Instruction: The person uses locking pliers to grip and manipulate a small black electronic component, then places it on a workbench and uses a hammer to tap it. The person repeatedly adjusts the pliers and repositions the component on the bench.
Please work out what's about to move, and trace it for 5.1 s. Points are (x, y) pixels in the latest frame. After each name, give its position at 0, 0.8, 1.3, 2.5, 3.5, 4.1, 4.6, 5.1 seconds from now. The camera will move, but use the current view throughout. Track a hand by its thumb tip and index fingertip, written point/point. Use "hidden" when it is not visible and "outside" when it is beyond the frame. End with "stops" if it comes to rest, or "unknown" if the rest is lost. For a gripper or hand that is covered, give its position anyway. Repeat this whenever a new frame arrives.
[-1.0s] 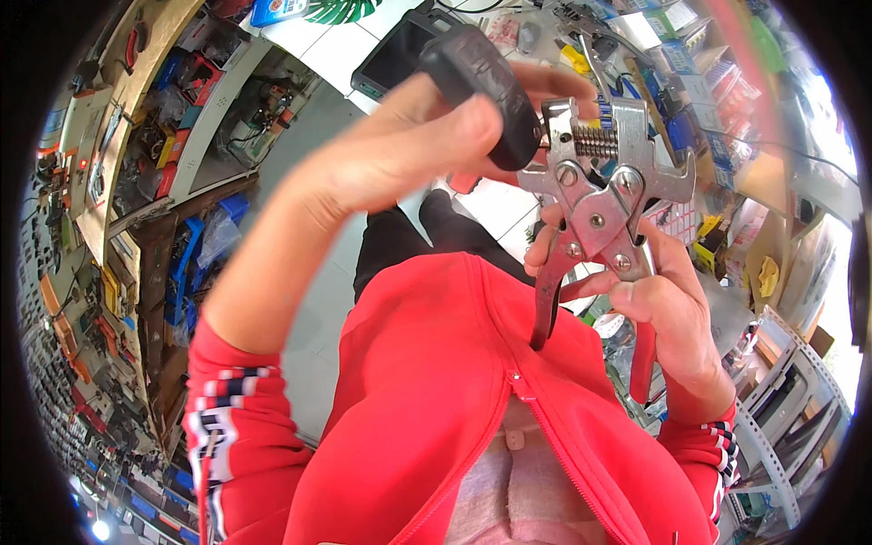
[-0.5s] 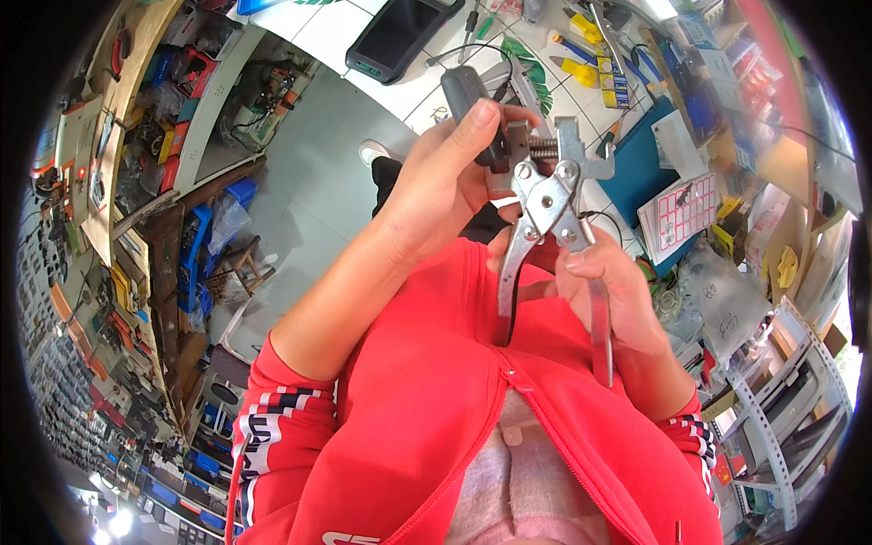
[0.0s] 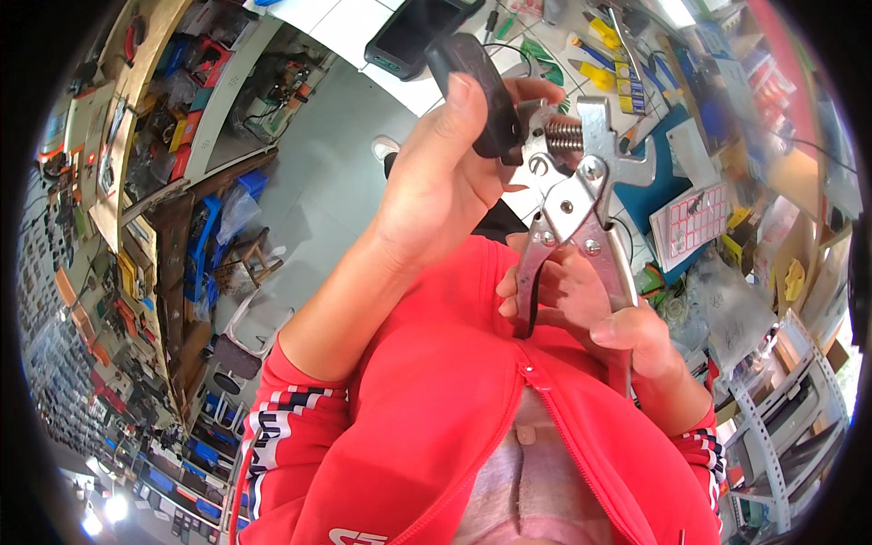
black car key fob: (477, 93) (293, 118) (271, 130) (298, 105) (320, 104) (356, 99) (373, 99) (382, 99)
metal locking pliers with spring: (568, 207) (505, 208) (478, 215) (494, 195) (491, 187) (470, 170) stops
left hand: (444, 55)/(552, 88) (224, 172)/(357, 80) (208, 187)/(337, 94) (226, 136)/(362, 70) (270, 110)/(368, 78) (317, 88)/(392, 94) (335, 91)/(408, 81) (343, 93)/(414, 77)
right hand: (594, 328)/(513, 242) (516, 370)/(460, 239) (452, 371)/(461, 222) (456, 347)/(476, 221) (493, 341)/(455, 237) (483, 296)/(447, 230) (481, 285)/(460, 233) (492, 291)/(450, 237)

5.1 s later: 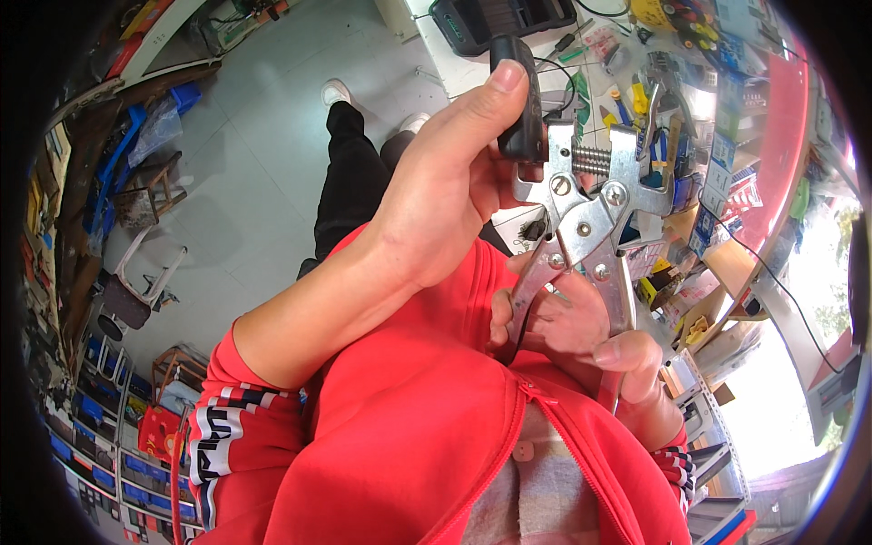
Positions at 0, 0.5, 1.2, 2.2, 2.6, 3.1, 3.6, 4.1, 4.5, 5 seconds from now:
black car key fob: (515, 98) (523, 105) (632, 85) (719, 109) (617, 62) (571, 99) (570, 100) (565, 111) (553, 119) (580, 125)
metal locking pliers with spring: (585, 230) (587, 238) (654, 230) (660, 237) (644, 221) (614, 272) (612, 273) (598, 284) (590, 289) (593, 299)
left hand: (489, 67)/(547, 92) (500, 70)/(551, 104) (663, 115)/(621, 133) (763, 224)/(709, 159) outside/(685, 89) (533, 15)/(609, 95) outside/(615, 92) (535, 4)/(615, 95) (648, 178)/(604, 120) (655, 169)/(619, 141)
right hand: (607, 359)/(505, 265) (602, 366)/(511, 271) (681, 312)/(561, 270) (676, 271)/(623, 312) (669, 346)/(535, 229) (612, 422)/(524, 277) (606, 418)/(527, 280) (585, 417)/(529, 300) (573, 416)/(541, 274) (562, 412)/(539, 291)

